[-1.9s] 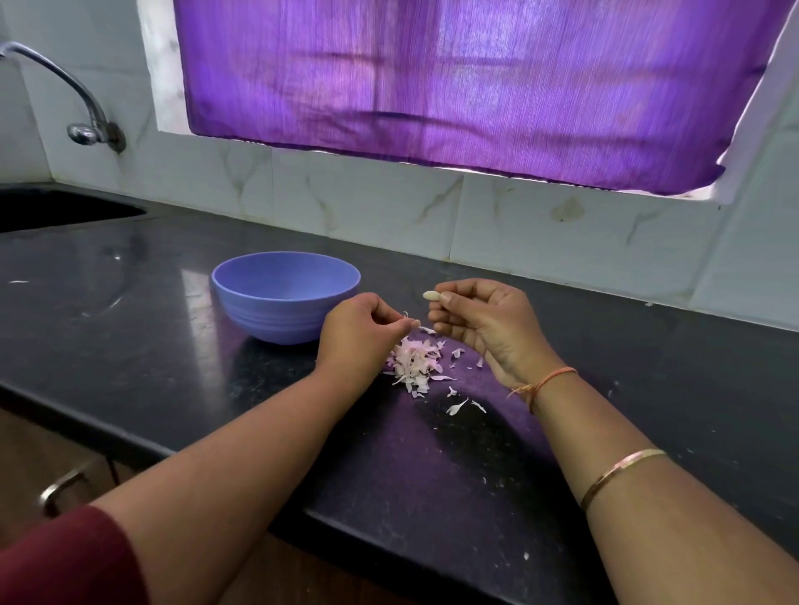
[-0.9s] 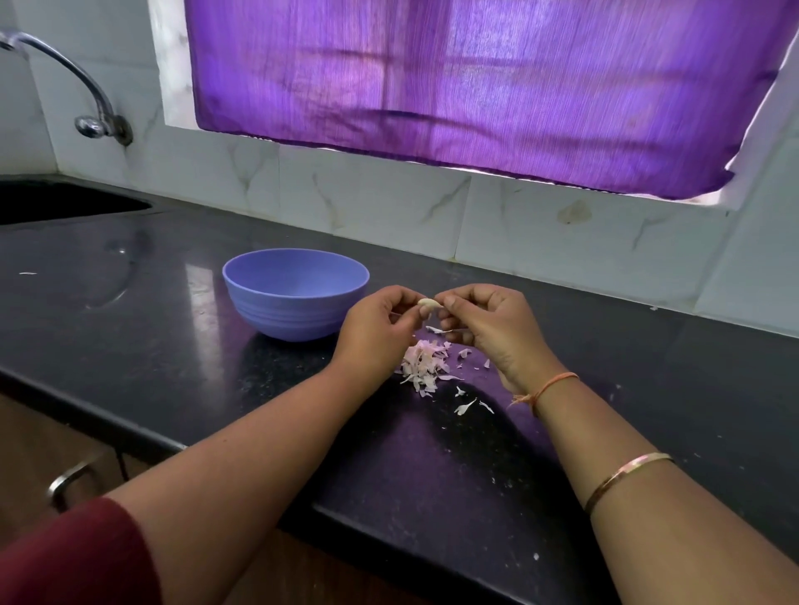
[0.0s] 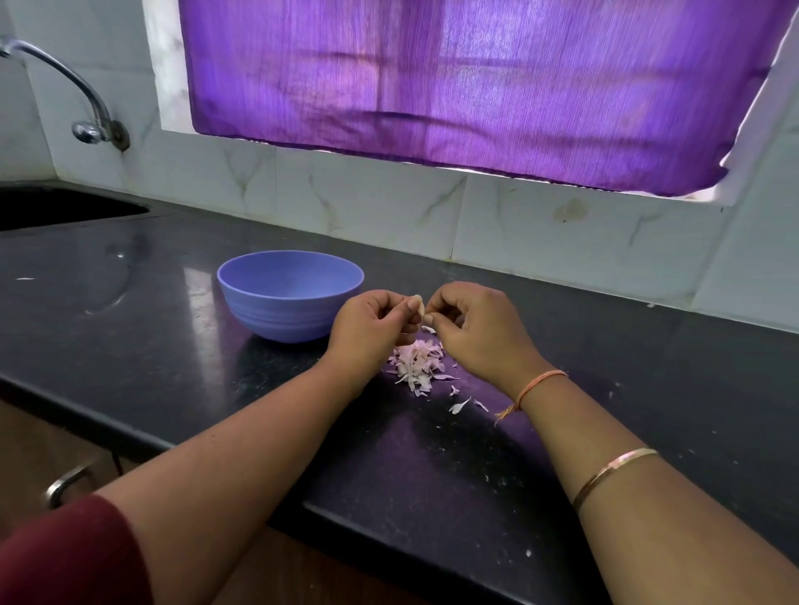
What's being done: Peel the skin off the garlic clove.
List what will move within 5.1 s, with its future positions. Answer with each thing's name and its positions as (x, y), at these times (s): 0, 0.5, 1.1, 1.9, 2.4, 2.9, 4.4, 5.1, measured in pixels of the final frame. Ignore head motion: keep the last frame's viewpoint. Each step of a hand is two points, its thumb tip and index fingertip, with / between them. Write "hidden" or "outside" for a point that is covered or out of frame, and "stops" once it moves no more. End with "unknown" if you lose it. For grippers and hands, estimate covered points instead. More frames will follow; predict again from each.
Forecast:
garlic clove: (419, 306) (418, 303) (424, 308) (423, 306) (422, 306) (359, 259) hidden hidden
left hand: (416, 296)/(424, 312) (415, 296)/(423, 304) (421, 297)/(426, 313) (418, 301)/(428, 307) (420, 302)/(428, 308) (410, 309)/(415, 319) (395, 304)/(410, 301) (393, 307)/(411, 300)
right hand: (428, 315)/(427, 319) (441, 311)/(432, 325) (431, 314)/(429, 322) (443, 314)/(444, 310) (422, 312)/(425, 305) (363, 253)/(356, 247) (453, 312)/(446, 309) (422, 347)/(414, 342)

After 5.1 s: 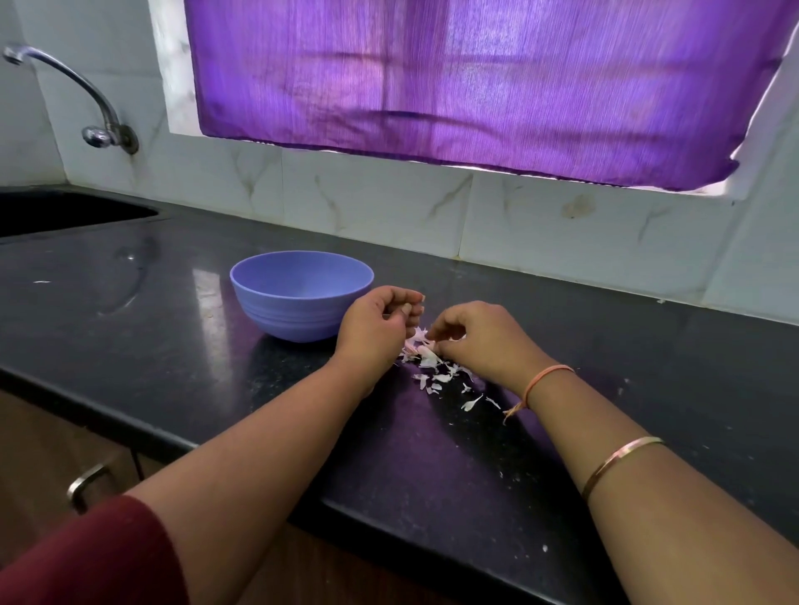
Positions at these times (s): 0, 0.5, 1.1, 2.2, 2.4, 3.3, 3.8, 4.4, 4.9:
garlic clove: hidden (439, 317) (444, 306) (479, 349) (472, 307) (438, 314) (437, 319) (468, 294) (440, 314)
left hand: (403, 306)/(420, 298) (412, 309)/(427, 299) (434, 315)/(440, 300) (426, 312)/(434, 304) (430, 312)/(440, 304) (435, 313)/(441, 314) (428, 316)/(433, 319) (419, 311)/(430, 316) (430, 311)/(436, 308)
right hand: (432, 345)/(423, 340) (447, 314)/(436, 302) (449, 306)/(436, 298) (485, 343)/(483, 346) (476, 306)/(475, 308) (443, 317)/(441, 317) (431, 325)/(431, 316) (464, 290)/(461, 284) (440, 319)/(440, 305)

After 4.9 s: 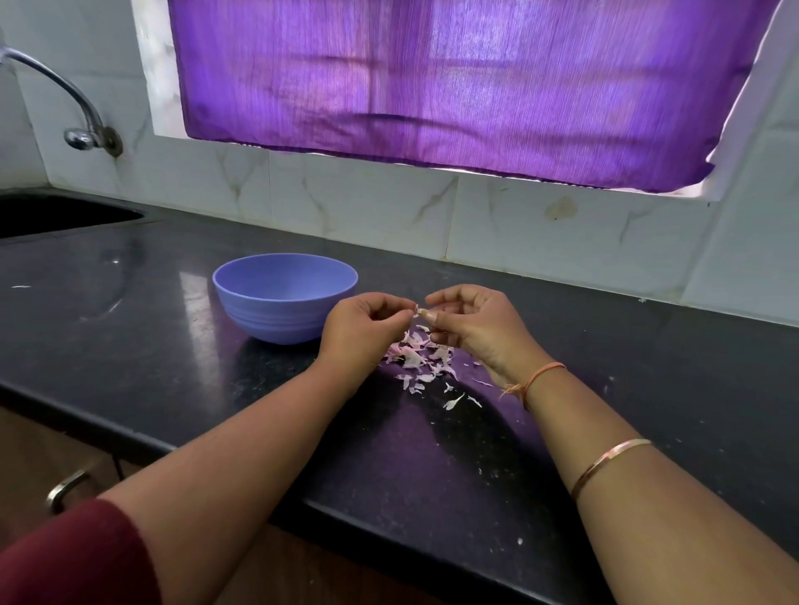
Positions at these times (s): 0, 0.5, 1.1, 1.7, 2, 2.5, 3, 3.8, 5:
garlic clove: (423, 314) (423, 314) (419, 318) (422, 304) (425, 303) (430, 287) (421, 304) stops
left hand: (413, 312)/(418, 309) (417, 312)/(424, 320) (410, 316)/(418, 323) (410, 318)/(416, 325) (412, 321)/(416, 328) (414, 300)/(411, 329) (416, 306)/(422, 306) (411, 307)/(418, 310) (408, 310)/(413, 318)
right hand: (423, 319)/(424, 306) (424, 320)/(427, 314) (422, 325)/(423, 319) (427, 307)/(422, 300) (418, 308)/(423, 305) (428, 282)/(427, 288) (423, 301)/(416, 292) (417, 311)/(412, 294) (418, 313)/(416, 297)

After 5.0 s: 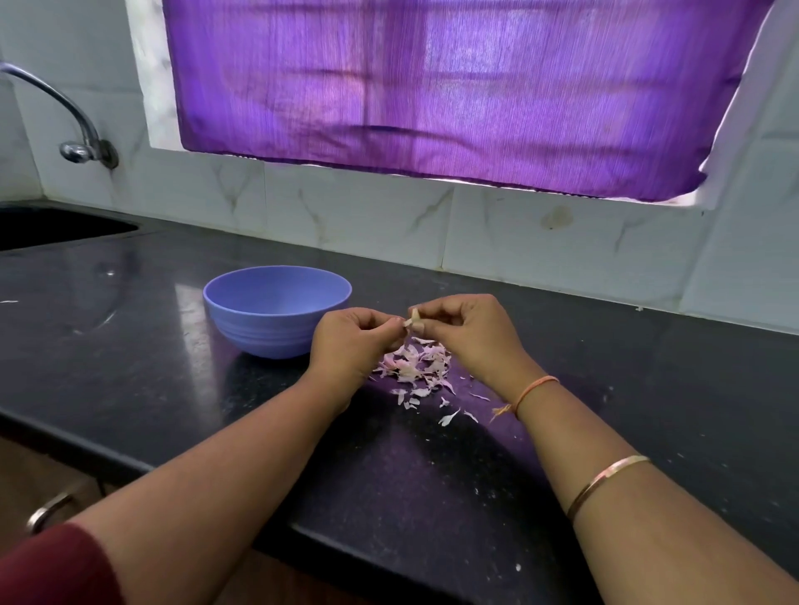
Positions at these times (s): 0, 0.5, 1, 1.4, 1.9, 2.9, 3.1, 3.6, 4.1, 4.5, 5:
garlic clove: (415, 317) (438, 303) (422, 320) (420, 329) (425, 307) (413, 324) (414, 324) (416, 320) (416, 312) (452, 287) (421, 317)
left hand: (402, 322)/(408, 331) (404, 318)/(408, 337) (410, 319)/(416, 321) (410, 322)/(418, 324) (402, 322)/(408, 331) (407, 323)/(415, 321) (406, 322)/(413, 323) (414, 320)/(417, 313) (397, 322)/(402, 321) (394, 326)/(402, 330) (409, 323)/(415, 321)
right hand: (412, 325)/(410, 309) (438, 305)/(427, 302) (415, 325)/(415, 307) (416, 333)/(420, 328) (424, 312)/(426, 308) (414, 331)/(413, 327) (414, 331)/(414, 326) (415, 331)/(418, 324) (414, 320)/(417, 317) (451, 287)/(453, 287) (421, 321)/(415, 314)

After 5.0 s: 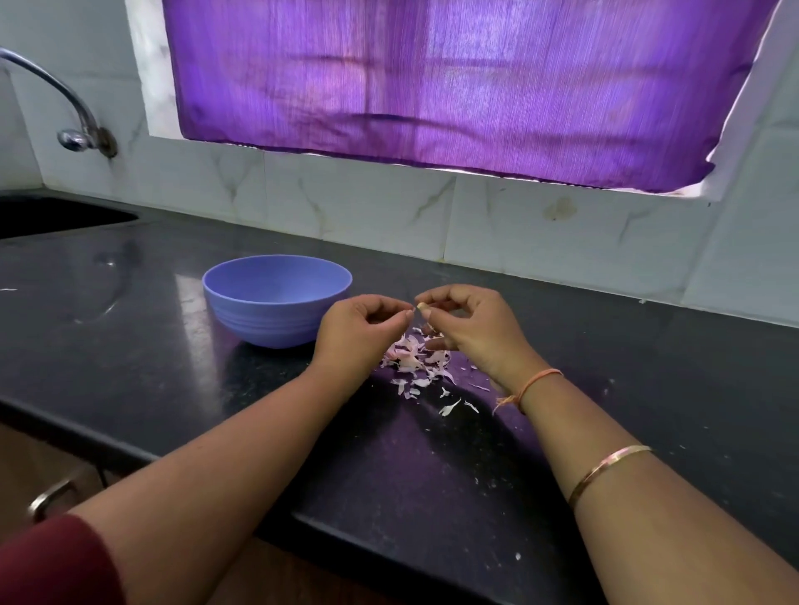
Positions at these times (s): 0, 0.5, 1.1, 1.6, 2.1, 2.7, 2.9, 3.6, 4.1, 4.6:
garlic clove: (422, 307) (419, 311) (417, 314) (439, 294) (432, 298) (426, 314) (425, 317) (420, 312) (420, 315) (443, 291)
left hand: (409, 313)/(415, 311) (410, 308)/(418, 310) (406, 313)/(413, 316) (401, 317)/(409, 324) (417, 313)/(407, 330) (414, 310)/(418, 306) (412, 312)/(417, 312) (410, 315)/(416, 323) (406, 320)/(411, 325) (397, 322)/(404, 329)
right hand: (422, 311)/(415, 304) (419, 316)/(419, 312) (418, 319)/(416, 315) (437, 292)/(438, 289) (428, 306)/(428, 294) (424, 325)/(423, 305) (420, 325)/(420, 306) (414, 314)/(416, 308) (425, 313)/(412, 308) (444, 301)/(442, 285)

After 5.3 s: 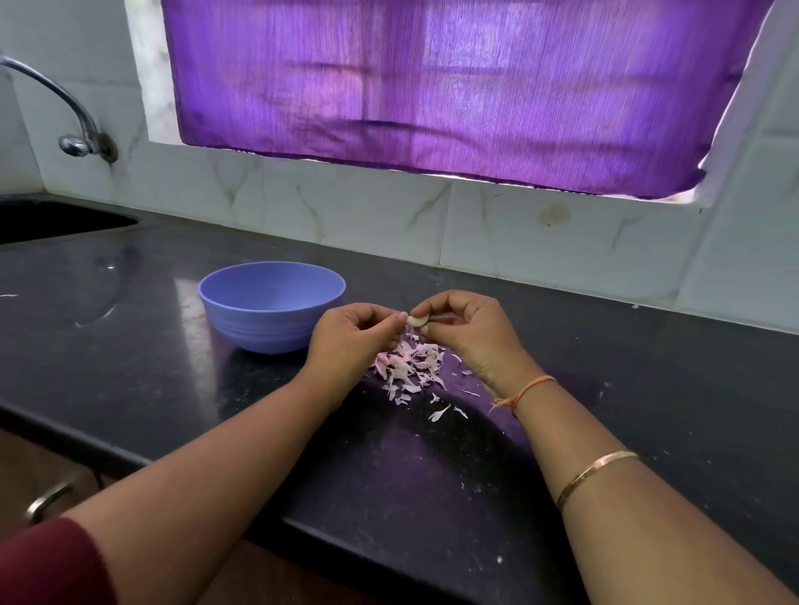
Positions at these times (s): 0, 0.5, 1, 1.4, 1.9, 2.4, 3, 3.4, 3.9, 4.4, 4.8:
left hand: (404, 315)/(408, 323) (397, 316)/(404, 312) (394, 318)/(400, 318) (399, 310)/(399, 324) (403, 315)/(409, 313) (392, 301)/(395, 323) (405, 316)/(410, 315) stops
right hand: (412, 329)/(413, 316) (407, 328)/(411, 324) (410, 317)/(409, 320) (421, 312)/(412, 324) (418, 314)/(406, 328) (413, 312)/(402, 333) (426, 296)/(412, 325) (419, 314)/(414, 306) (410, 326)/(405, 296) (410, 326)/(404, 300) (412, 332)/(405, 304)

